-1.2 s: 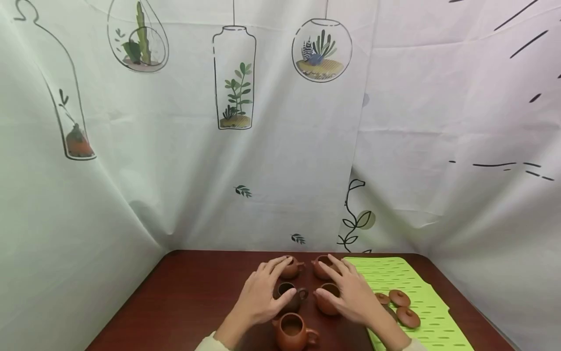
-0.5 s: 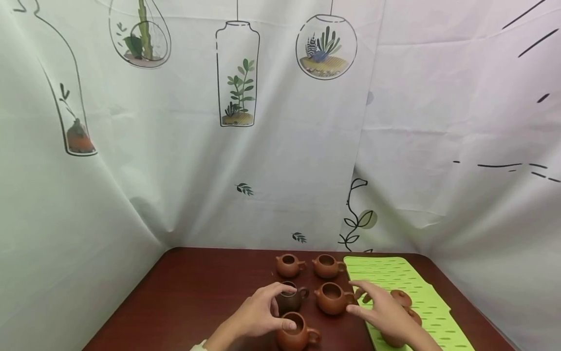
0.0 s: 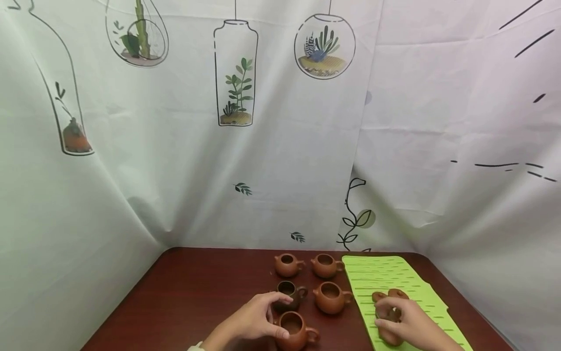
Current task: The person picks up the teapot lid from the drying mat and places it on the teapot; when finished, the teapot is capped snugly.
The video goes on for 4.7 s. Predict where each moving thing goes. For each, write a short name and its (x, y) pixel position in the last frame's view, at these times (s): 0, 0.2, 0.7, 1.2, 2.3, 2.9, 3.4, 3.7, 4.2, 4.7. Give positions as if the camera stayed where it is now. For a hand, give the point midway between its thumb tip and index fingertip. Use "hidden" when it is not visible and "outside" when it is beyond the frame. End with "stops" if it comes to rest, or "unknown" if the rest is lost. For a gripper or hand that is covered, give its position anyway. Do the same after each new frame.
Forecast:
reddish-brown clay teapot lid: (390, 335) (390, 335) (390, 335) (390, 333) (379, 329) (367, 324) (352, 322) (342, 321) (325, 319) (310, 318)
left hand: (287, 320) (286, 324) (286, 329) stops
right hand: (373, 321) (382, 327) (392, 338) (391, 337) (379, 331) (368, 326) (351, 325) (340, 324) (323, 320) (306, 320)

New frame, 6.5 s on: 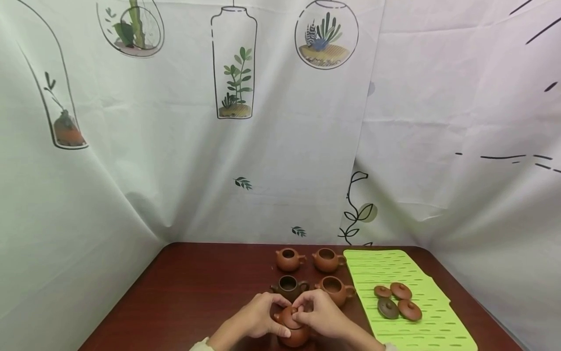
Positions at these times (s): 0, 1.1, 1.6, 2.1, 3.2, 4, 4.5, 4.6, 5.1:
left hand: (288, 327) (287, 325) (281, 296) (277, 290) stops
right hand: (289, 320) (293, 316) (309, 308) (334, 301) (383, 307) stops

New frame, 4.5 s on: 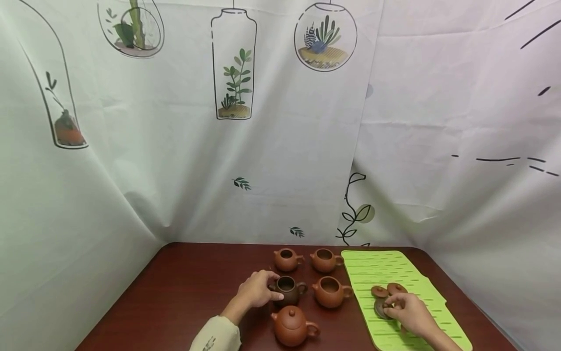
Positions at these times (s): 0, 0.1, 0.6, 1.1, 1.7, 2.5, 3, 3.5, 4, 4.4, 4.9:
dark brown clay teapot lid: (384, 308) (383, 308) (380, 307) (367, 303) (339, 294) (319, 288) (308, 287) (296, 283) (290, 281) (286, 281) (285, 282)
right hand: (383, 314) (382, 313) (379, 311) (365, 306) (338, 298) (316, 291) (306, 288) (294, 286) (287, 284) (282, 282) (281, 284)

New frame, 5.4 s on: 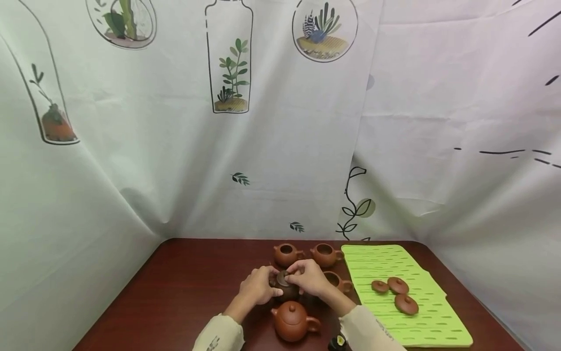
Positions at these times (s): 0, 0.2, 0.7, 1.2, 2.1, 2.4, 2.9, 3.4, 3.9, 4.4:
left hand: (277, 287) (277, 287) (278, 287) (281, 278) (306, 276) (312, 282) (320, 283) stops
right hand: (281, 281) (280, 281) (285, 281) (303, 284) (348, 288) (363, 293) (384, 298) (396, 299) (401, 303) (404, 304)

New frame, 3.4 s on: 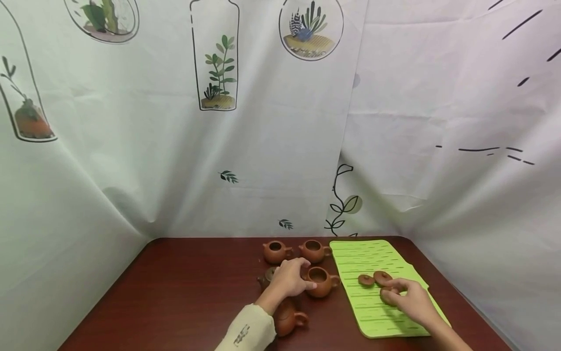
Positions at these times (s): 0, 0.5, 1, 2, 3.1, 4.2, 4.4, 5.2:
reddish-brown clay teapot lid: (390, 296) (390, 296) (390, 295) (385, 293) (373, 286) (348, 278) (343, 278) (327, 273)
right hand: (382, 292) (386, 295) (389, 297) (385, 295) (371, 288) (346, 280) (341, 279) (326, 274)

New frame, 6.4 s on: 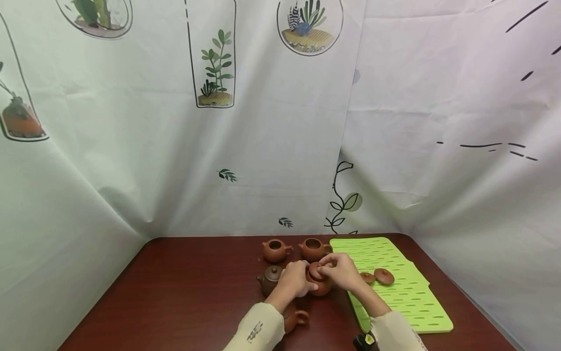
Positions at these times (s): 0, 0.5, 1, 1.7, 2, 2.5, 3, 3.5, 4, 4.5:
left hand: (311, 280) (311, 281) (311, 281) (310, 282) (309, 275) (284, 254) (264, 247) (261, 248) (264, 248) (266, 249)
right hand: (316, 271) (313, 273) (315, 273) (315, 275) (318, 273) (334, 269) (350, 270) (358, 274) stops

